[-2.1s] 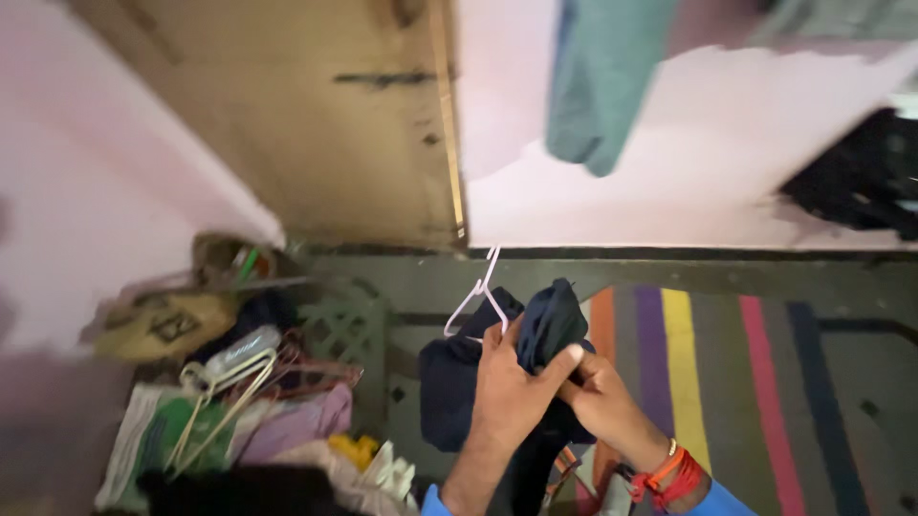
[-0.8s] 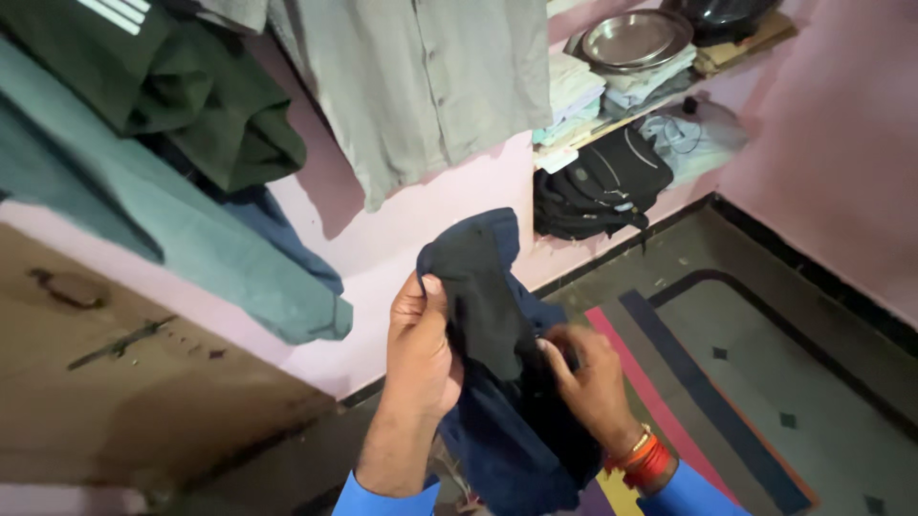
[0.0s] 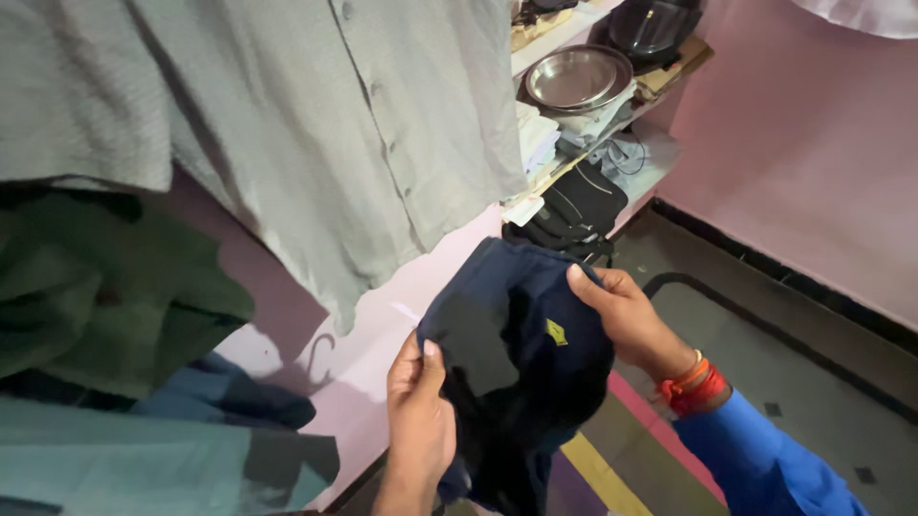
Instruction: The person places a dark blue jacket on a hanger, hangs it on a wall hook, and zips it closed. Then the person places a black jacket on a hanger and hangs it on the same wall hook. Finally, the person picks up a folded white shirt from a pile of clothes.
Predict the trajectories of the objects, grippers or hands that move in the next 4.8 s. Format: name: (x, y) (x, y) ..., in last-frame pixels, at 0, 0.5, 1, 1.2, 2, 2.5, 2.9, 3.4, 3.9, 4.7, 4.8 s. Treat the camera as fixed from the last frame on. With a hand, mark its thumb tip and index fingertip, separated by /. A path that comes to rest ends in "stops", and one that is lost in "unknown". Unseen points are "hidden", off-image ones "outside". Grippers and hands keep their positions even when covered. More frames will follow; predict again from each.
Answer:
dark blue jacket: (516, 358) (578, 296) (615, 268) (620, 261) (577, 270) (587, 275) (574, 266) (523, 259) (454, 257) (437, 269) (444, 271)
light pink plastic hanger: (409, 314) (424, 296) (452, 226) (489, 200) (517, 134) (516, 106) (524, 78) (538, 99) (527, 150) (459, 197) (455, 199)
left hand: (434, 349)/(447, 321) (487, 284)/(480, 261) (493, 237)/(495, 219) (540, 242)/(547, 213) (550, 234)/(530, 207) (558, 214)/(555, 217) (566, 210)/(568, 218) (499, 170)/(509, 142) (391, 164)/(394, 115) (412, 206)/(398, 140) (421, 203)/(409, 148)
right hand: (575, 274)/(555, 294) (556, 212)/(547, 229) (571, 180)/(579, 192) (577, 175)/(566, 174) (575, 166)/(578, 190) (594, 142)/(579, 154) (600, 137)/(579, 139) (612, 144)/(593, 149) (612, 166)/(591, 160) (531, 185)/(529, 174) (524, 187)/(521, 174)

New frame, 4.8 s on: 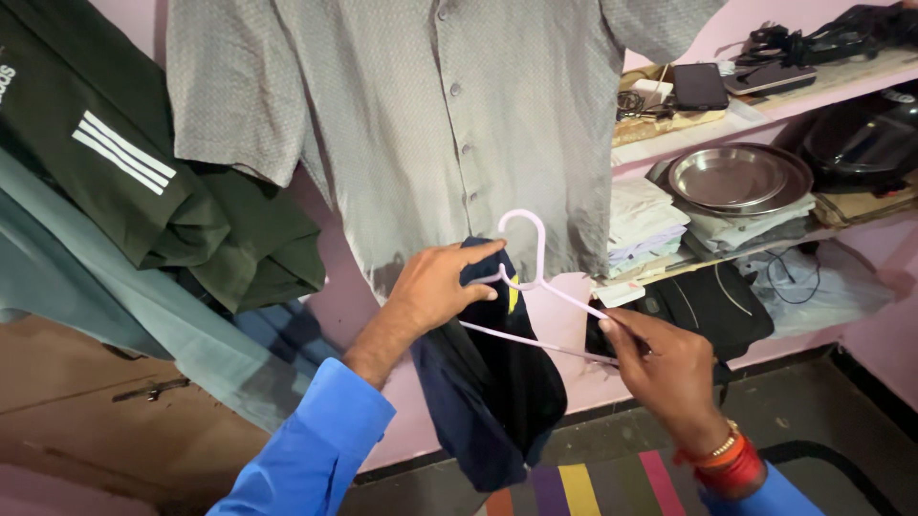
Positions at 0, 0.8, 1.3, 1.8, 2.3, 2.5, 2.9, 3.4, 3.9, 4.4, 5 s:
dark blue jacket: (491, 373) (500, 406) (514, 398) (503, 389) (498, 377) (503, 379) (504, 387) (543, 358) (585, 334) (563, 332) (555, 351)
light pink plastic hanger: (528, 305) (534, 324) (544, 334) (513, 328) (494, 302) (480, 284) (493, 300) (523, 260) (608, 221) (638, 222) (628, 239)
left hand: (494, 297)/(502, 241) (485, 278)/(499, 265) (483, 278)/(508, 267) (468, 289)/(476, 279) (461, 297)/(454, 296) (457, 285)/(456, 272) (471, 305)/(466, 285) (459, 298)/(421, 248) (466, 341)/(404, 286) (405, 304)/(401, 298) (435, 297)/(430, 277)
right hand: (608, 321)/(611, 305) (675, 303)/(615, 324) (550, 348)/(548, 340) (599, 318)/(585, 318) (603, 313)/(590, 292) (577, 372)/(562, 361) (588, 303)/(589, 279) (616, 266)/(626, 256) (707, 231)/(712, 228) (721, 236)/(724, 231) (708, 252)/(707, 242)

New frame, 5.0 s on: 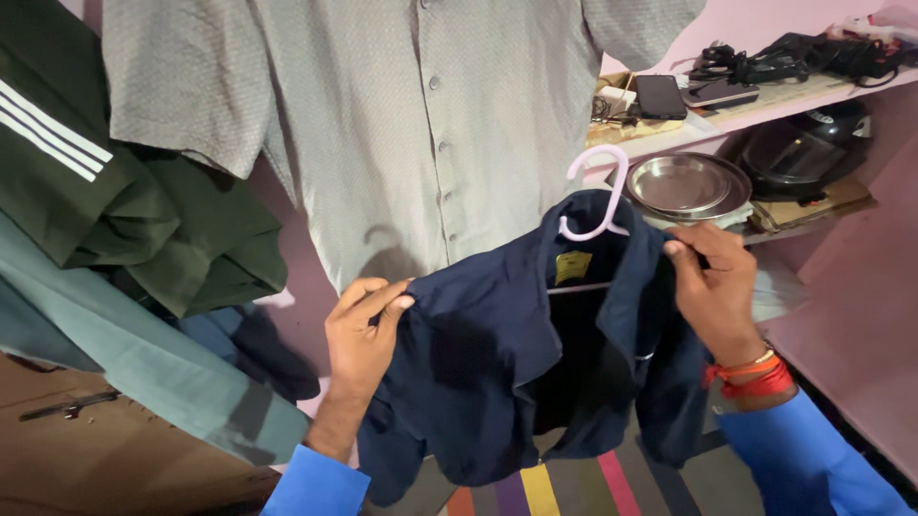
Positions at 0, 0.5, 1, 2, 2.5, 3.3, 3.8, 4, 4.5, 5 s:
dark blue jacket: (531, 344) (530, 347) (548, 353) (524, 362) (507, 360) (524, 369) (546, 343) (552, 346) (544, 345) (595, 345)
light pink plastic hanger: (595, 232) (578, 243) (547, 264) (512, 266) (505, 270) (523, 275) (566, 239) (576, 234) (581, 232) (665, 188)
left hand: (410, 297)/(404, 276) (396, 277)/(393, 271) (465, 293)/(458, 283) (458, 279)/(459, 260) (446, 281)/(447, 264) (461, 285)/(463, 273) (439, 333)/(417, 277) (398, 338)/(399, 305) (399, 302)/(400, 284) (532, 428)/(506, 407)
right hand: (669, 243)/(668, 233) (654, 255)/(650, 247) (631, 266)/(633, 257) (636, 276)/(640, 243) (642, 311)/(649, 303) (588, 279)/(580, 264) (621, 249)/(625, 232) (628, 242)/(633, 226) (628, 245)/(631, 235) (692, 205)/(683, 195)

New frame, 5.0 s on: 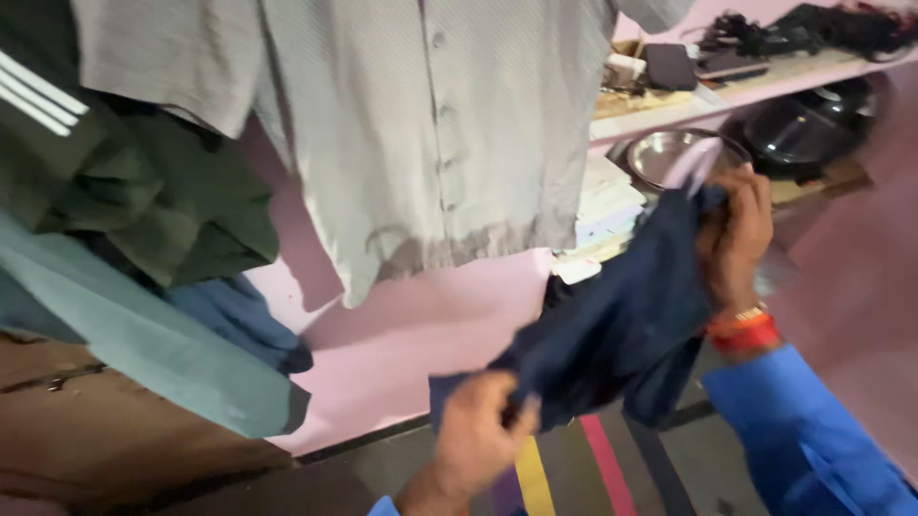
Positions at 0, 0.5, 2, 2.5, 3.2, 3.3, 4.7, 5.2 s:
dark blue jacket: (610, 322) (690, 346) (612, 332) (710, 284) (892, 283) (901, 277) outside outside
light pink plastic hanger: (694, 172) (838, 161) (692, 181) (759, 190) outside outside outside outside
left hand: (539, 400)/(513, 379) (555, 333)/(551, 315) (532, 297)/(506, 302) (601, 232)/(601, 213) (847, 195)/(841, 174) (872, 188)/(867, 168) outside outside
right hand: (719, 191)/(713, 181) (697, 173)/(698, 182) (727, 211)/(729, 188) (803, 220)/(809, 198) outside outside outside outside

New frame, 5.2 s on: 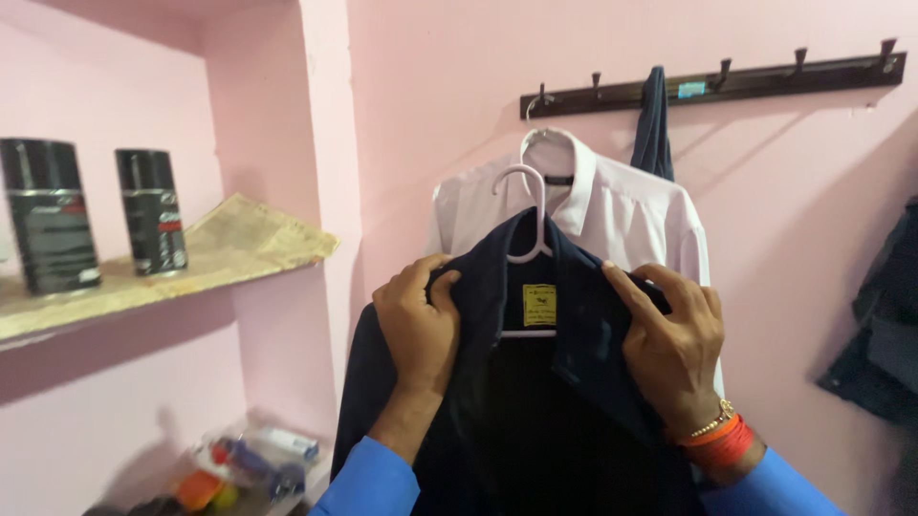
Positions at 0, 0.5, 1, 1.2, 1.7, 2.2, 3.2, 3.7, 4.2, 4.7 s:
dark blue jacket: (524, 387) (519, 303) (533, 287) (537, 282) (537, 281) (537, 281) (530, 283) (535, 294) (540, 297) (567, 307)
light pink plastic hanger: (531, 254) (536, 185) (545, 155) (547, 148) (542, 161) stops
left hand: (450, 271)/(447, 262) (466, 195)/(464, 188) (482, 165)/(479, 160) (484, 157)/(481, 155) (483, 171)/(479, 168) (485, 169)/(480, 166) (517, 245)/(495, 249) (523, 258)/(519, 245) (552, 253)/(538, 267) (547, 252)/(541, 262)
right hand: (648, 303)/(610, 263) (623, 228)/(588, 190) (628, 193)/(595, 159) (629, 183)/(599, 152) (624, 192)/(596, 163) (624, 194)/(598, 163) (553, 276)/(584, 270) (551, 253)/(539, 263) (656, 247)/(669, 237) (702, 229)/(717, 223)

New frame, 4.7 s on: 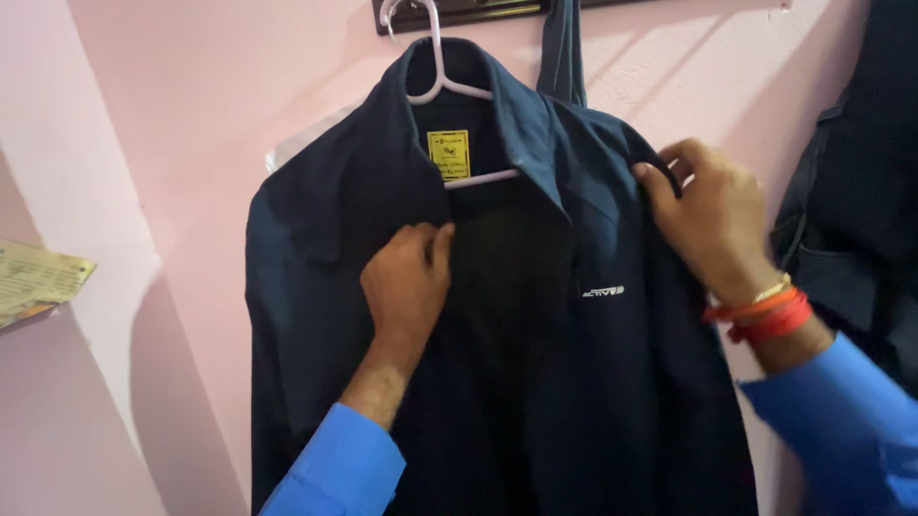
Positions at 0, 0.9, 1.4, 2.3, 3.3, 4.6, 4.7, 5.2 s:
dark blue jacket: (488, 301) (479, 365) (489, 380) (496, 449) outside outside outside outside
left hand: (448, 226)/(440, 240) outside outside outside outside outside outside outside
right hand: (653, 166)/(671, 155) (499, 450)/(490, 425) outside/(501, 501) outside outside outside outside outside

